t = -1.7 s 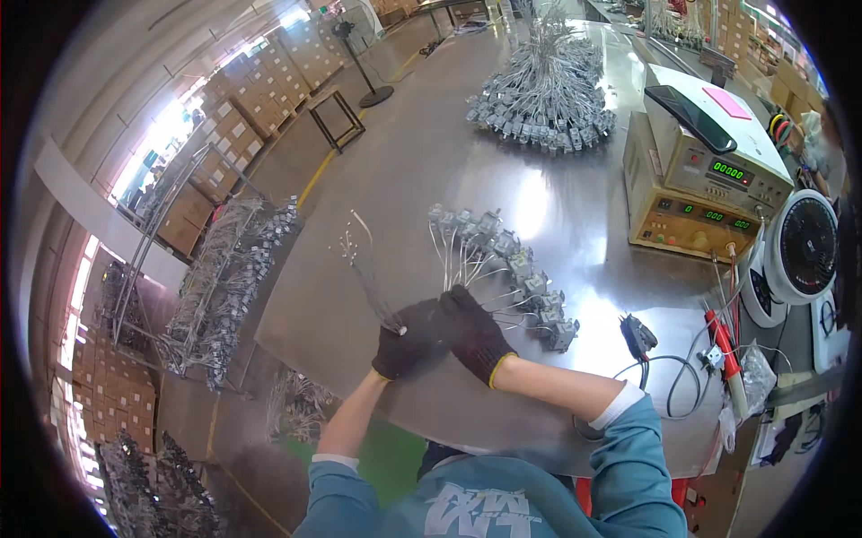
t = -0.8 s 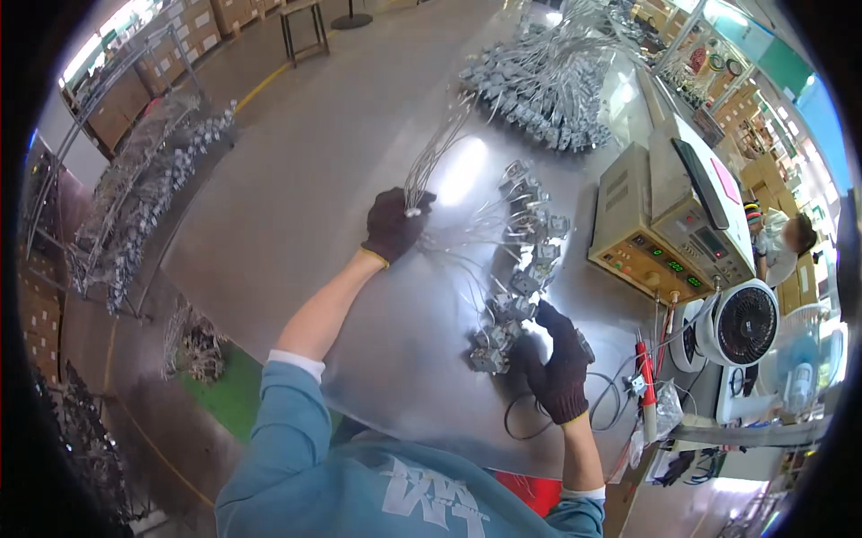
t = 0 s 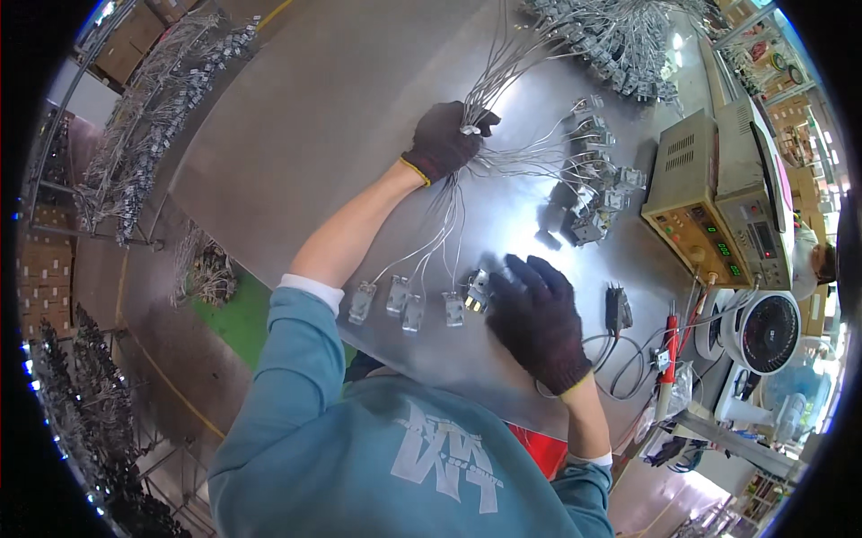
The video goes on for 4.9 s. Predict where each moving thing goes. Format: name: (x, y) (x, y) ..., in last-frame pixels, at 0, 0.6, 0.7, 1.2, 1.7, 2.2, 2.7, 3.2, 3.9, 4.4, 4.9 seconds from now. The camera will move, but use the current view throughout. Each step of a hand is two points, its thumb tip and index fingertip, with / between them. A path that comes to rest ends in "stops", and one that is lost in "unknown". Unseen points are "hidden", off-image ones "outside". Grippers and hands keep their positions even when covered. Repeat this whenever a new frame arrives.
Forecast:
bundle of grey connectors with white wires: (505, 175) (506, 173) (506, 171) (507, 175) (503, 190) (500, 213) (497, 217) (494, 214) (485, 208) (479, 218) (489, 216)
left hand: (479, 131)/(490, 121) (478, 129)/(495, 123) (477, 129)/(495, 123) (465, 143)/(492, 127) (468, 135)/(487, 124) (473, 142)/(494, 140) (474, 146)/(493, 142) (474, 146)/(490, 141) (461, 143)/(487, 138) (460, 144)/(483, 138) (485, 145)/(500, 142)
right hand: (504, 313)/(504, 277) (483, 334)/(488, 294) (492, 335)/(498, 293) (583, 235)/(620, 200) (517, 293)/(564, 260) (524, 344)/(555, 319) (547, 311)/(573, 293) (543, 310)/(557, 288) (555, 298)/(606, 263) (557, 290)/(583, 258) (612, 258)/(610, 253)

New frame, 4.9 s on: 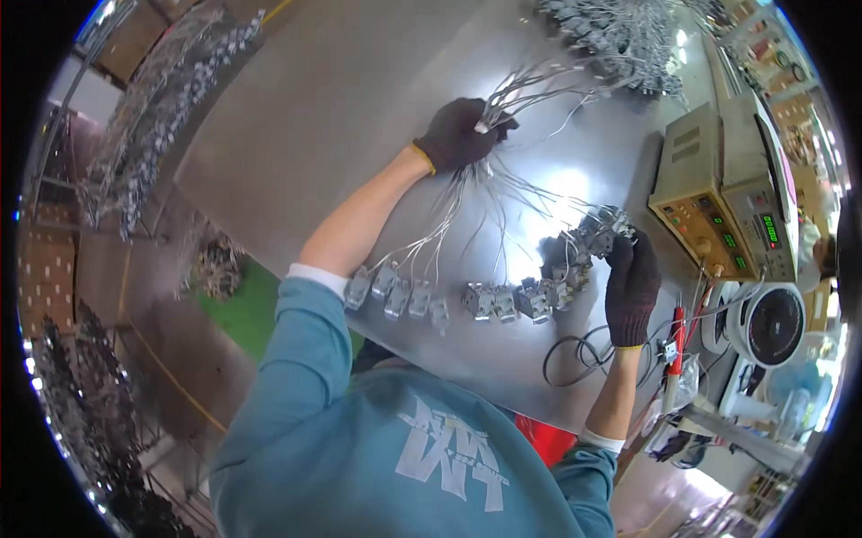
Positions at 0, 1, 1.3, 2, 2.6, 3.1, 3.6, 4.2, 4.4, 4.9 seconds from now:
bundle of grey connectors with white wires: (501, 199) (495, 205) (495, 206) (494, 207) (504, 206) (500, 203) (485, 213) (478, 217) (471, 214) (461, 232)
left hand: (497, 131)/(512, 128) (499, 127)/(512, 122) (505, 131)/(517, 124) (498, 125)/(512, 119) (509, 127)/(513, 112) (507, 125)/(511, 111) (497, 127)/(510, 118) (482, 127)/(506, 123) (477, 119)/(498, 114) (478, 137)/(484, 111)
right hand: (622, 241)/(620, 237) (605, 239)/(624, 203) (608, 249)/(624, 215) (611, 250)/(616, 228) (613, 214)/(611, 192) (613, 232)/(608, 213) (592, 229)/(591, 219) (583, 238)/(585, 231) (582, 226)/(592, 233) (575, 232)/(585, 240)

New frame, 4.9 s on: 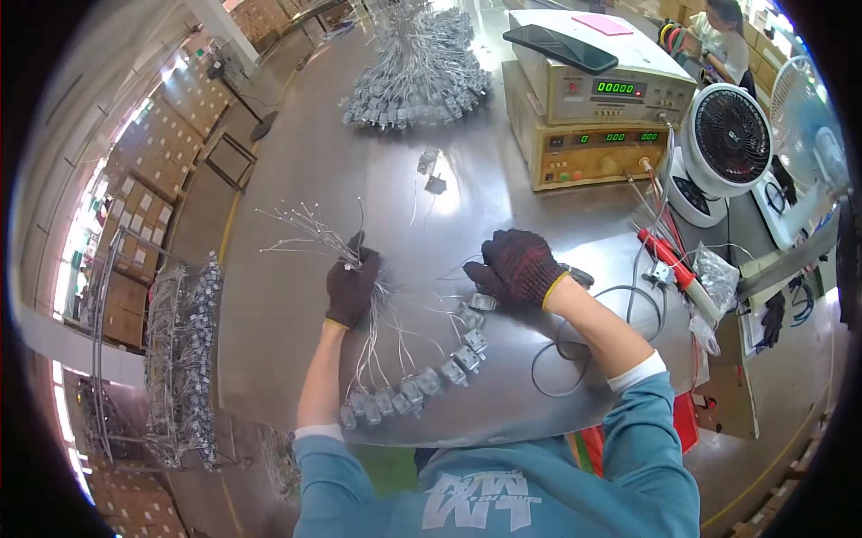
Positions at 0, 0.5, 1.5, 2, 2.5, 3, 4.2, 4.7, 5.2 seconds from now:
bundle of grey connectors with white wires: (401, 330) (398, 331) (399, 319) (397, 332) (385, 336) (412, 326) (434, 311) stops
single grey connector with white wire: (428, 161) (428, 161) (481, 232) (484, 270) (467, 299) hidden hidden hidden hidden
black test plug with cable: (578, 277) (578, 277) (578, 277) (578, 277) (578, 277) (578, 277) (572, 280) (564, 278) (548, 251)
left hand: (372, 259)/(364, 239) (375, 264)/(365, 252) (366, 264)/(368, 253) (368, 263)/(366, 254) (352, 292)/(344, 275) (404, 319)/(416, 287) (419, 293)/(438, 269) (420, 283)/(437, 261) (411, 282)/(435, 261)
right hand: (470, 266)/(495, 261) (464, 273)/(485, 267) (484, 242)/(480, 234) (473, 258)/(482, 253) (467, 269)/(453, 253) (471, 261)/(453, 249) (582, 278)/(588, 253) (568, 275)/(567, 254) (545, 252)/(549, 230)

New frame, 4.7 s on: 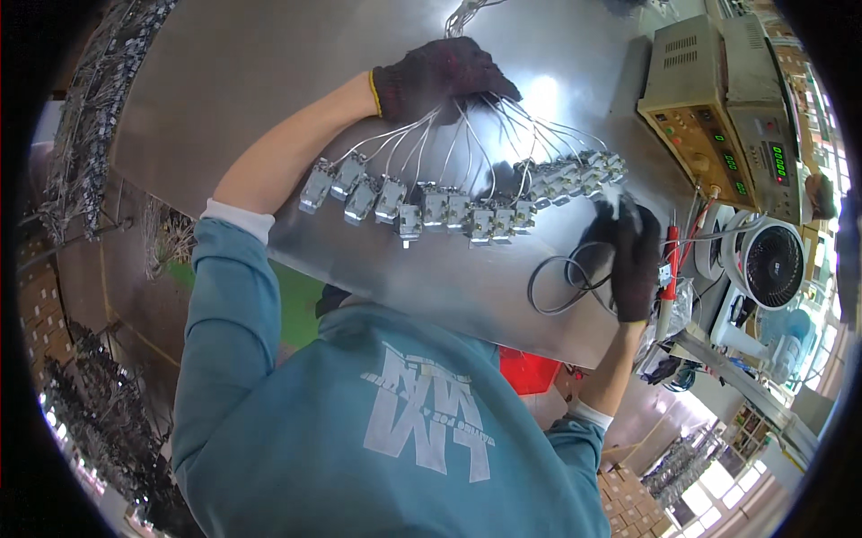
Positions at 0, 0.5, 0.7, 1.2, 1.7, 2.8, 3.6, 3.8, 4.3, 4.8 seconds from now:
black test plug with cable: (613, 215) (635, 191) (627, 188) (631, 182) (633, 185) (614, 181) (591, 186) (582, 186) (586, 184) (589, 191)
left hand: (461, 95)/(509, 91) (458, 89)/(515, 91) (458, 97)/(514, 90) (459, 98)/(512, 89) (468, 95)/(512, 89) (470, 91)/(518, 84) stops
right hand: (624, 220)/(631, 199) (637, 192)/(649, 176) (629, 192)/(641, 172) (635, 193)/(642, 174) (633, 199)/(640, 175) (620, 197)/(624, 175) (598, 200)/(604, 175) (594, 197)/(597, 173) (594, 196)/(599, 173) (590, 208)/(599, 183)

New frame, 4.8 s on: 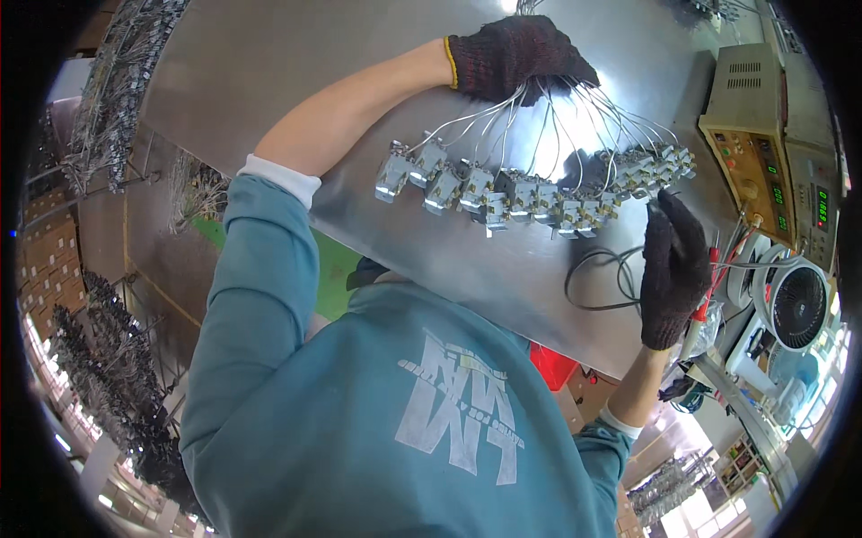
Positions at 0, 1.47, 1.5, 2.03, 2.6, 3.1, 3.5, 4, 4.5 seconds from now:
bundle of grey connectors with white wires: (547, 132) (561, 128) (561, 129) (565, 129) (565, 125) (570, 122) stops
black test plug with cable: (655, 207) (642, 207) (643, 206) (646, 217) (640, 217) (621, 214) (600, 204) (609, 208) (592, 216)
left hand: (545, 78)/(594, 80) (530, 81)/(589, 66) (531, 81)/(590, 66) (533, 77)/(586, 63) (544, 87)/(583, 60) (536, 80)/(586, 58) stops
right hand: (649, 222)/(661, 199) (643, 223)/(654, 204) (644, 222)/(654, 204) (647, 233)/(655, 212) (635, 236)/(645, 215) (624, 232)/(628, 210) (608, 225)/(612, 203) (613, 230)/(618, 203) (593, 235)/(598, 210)

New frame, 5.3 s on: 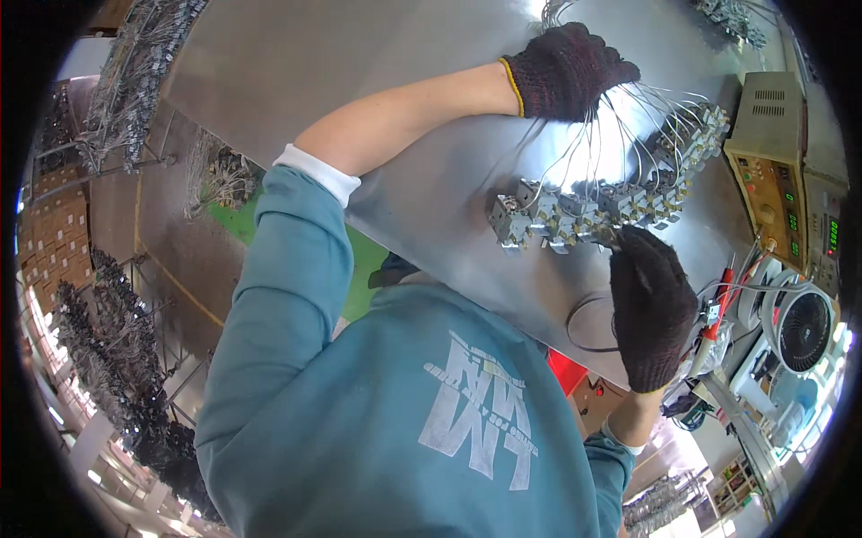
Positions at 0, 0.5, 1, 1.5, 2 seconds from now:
left hand: (590, 94)/(629, 72) (588, 94)/(622, 67) (583, 85)/(611, 55) (588, 83)/(615, 54) (563, 146)/(656, 124)

